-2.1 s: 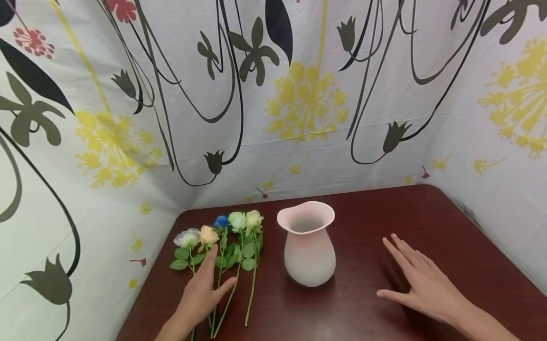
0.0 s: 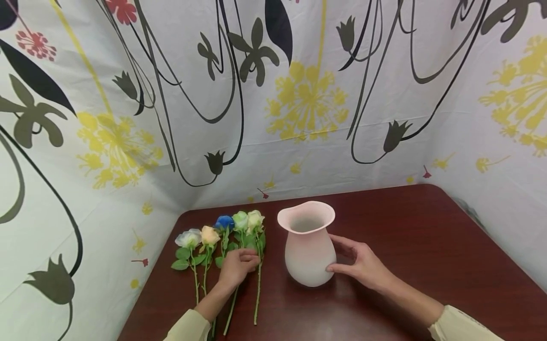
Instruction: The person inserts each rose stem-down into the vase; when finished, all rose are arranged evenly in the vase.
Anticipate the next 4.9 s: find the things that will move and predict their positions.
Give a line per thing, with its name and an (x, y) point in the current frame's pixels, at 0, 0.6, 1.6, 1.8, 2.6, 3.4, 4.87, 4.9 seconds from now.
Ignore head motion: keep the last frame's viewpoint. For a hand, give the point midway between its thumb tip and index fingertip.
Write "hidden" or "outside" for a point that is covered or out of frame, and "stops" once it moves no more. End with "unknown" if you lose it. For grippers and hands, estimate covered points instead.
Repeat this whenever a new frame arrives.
cream rose with pink center: (256, 222) (260, 220) (240, 170) (221, 152) (175, 125) (212, 130) (339, 202) (339, 202)
left hand: (263, 256) (265, 256) (250, 226) (243, 211) (227, 176) (257, 186) (282, 206) (280, 205)

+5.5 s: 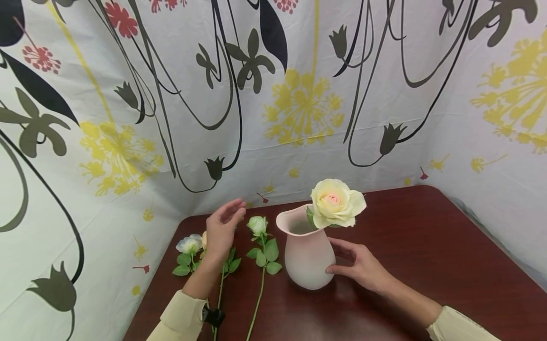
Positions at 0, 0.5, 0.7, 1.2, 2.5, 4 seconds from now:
pale green rose: (257, 225) (257, 225) (257, 225) (257, 225) (273, 228) (255, 205)
left hand: (249, 205) (253, 225) (257, 234) (267, 251) (272, 263) (260, 244)

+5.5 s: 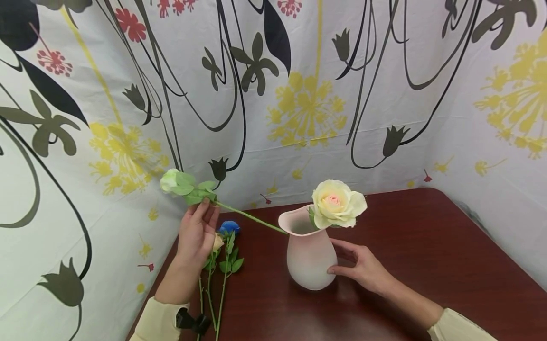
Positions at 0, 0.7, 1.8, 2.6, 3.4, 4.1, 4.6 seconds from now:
pale green rose: (173, 182) (166, 170) (234, 136) (332, 172) stops
left hand: (211, 197) (211, 186) (269, 185) (292, 210) (250, 199) (224, 210) (227, 232)

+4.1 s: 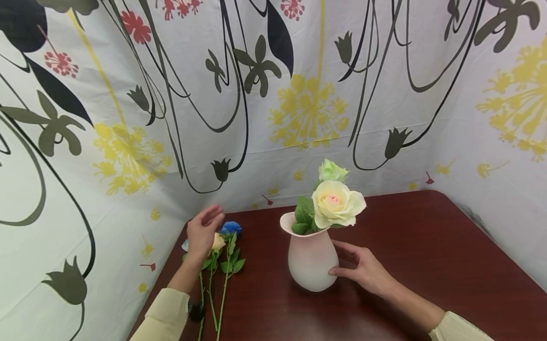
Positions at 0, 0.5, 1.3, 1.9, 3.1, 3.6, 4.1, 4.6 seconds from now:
blue rose: (231, 228) (231, 228) (231, 228) (233, 230) (238, 197) (220, 167) (196, 140) (178, 125)
left hand: (226, 210) (229, 232) (233, 249) (235, 255) (231, 231) (226, 209) (220, 184) (220, 167)

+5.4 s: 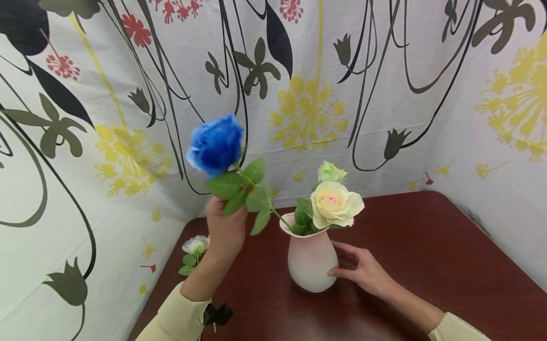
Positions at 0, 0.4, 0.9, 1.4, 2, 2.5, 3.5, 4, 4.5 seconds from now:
blue rose: (215, 146) (287, 184) (303, 202) (298, 215) (304, 221) (316, 225) (316, 219) stops
left hand: (258, 191) (292, 212) (304, 229) (308, 230) (309, 227) (310, 228) (313, 234) (262, 218) (211, 217)

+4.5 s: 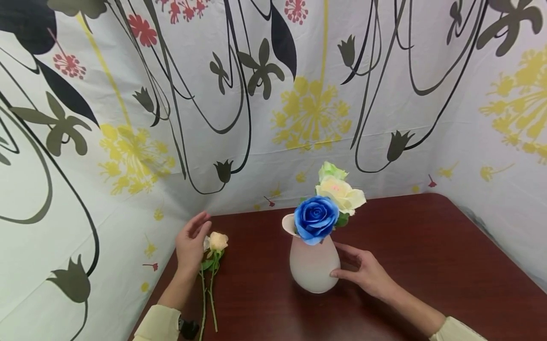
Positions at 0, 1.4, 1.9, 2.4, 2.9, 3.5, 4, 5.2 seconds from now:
peach rose: (218, 242) (219, 242) (218, 230) (194, 198) (177, 169) (186, 137) (239, 139) (305, 181)
left hand: (214, 217) (219, 263) (218, 255) (207, 223) (205, 195) (225, 167) (262, 174) (293, 207)

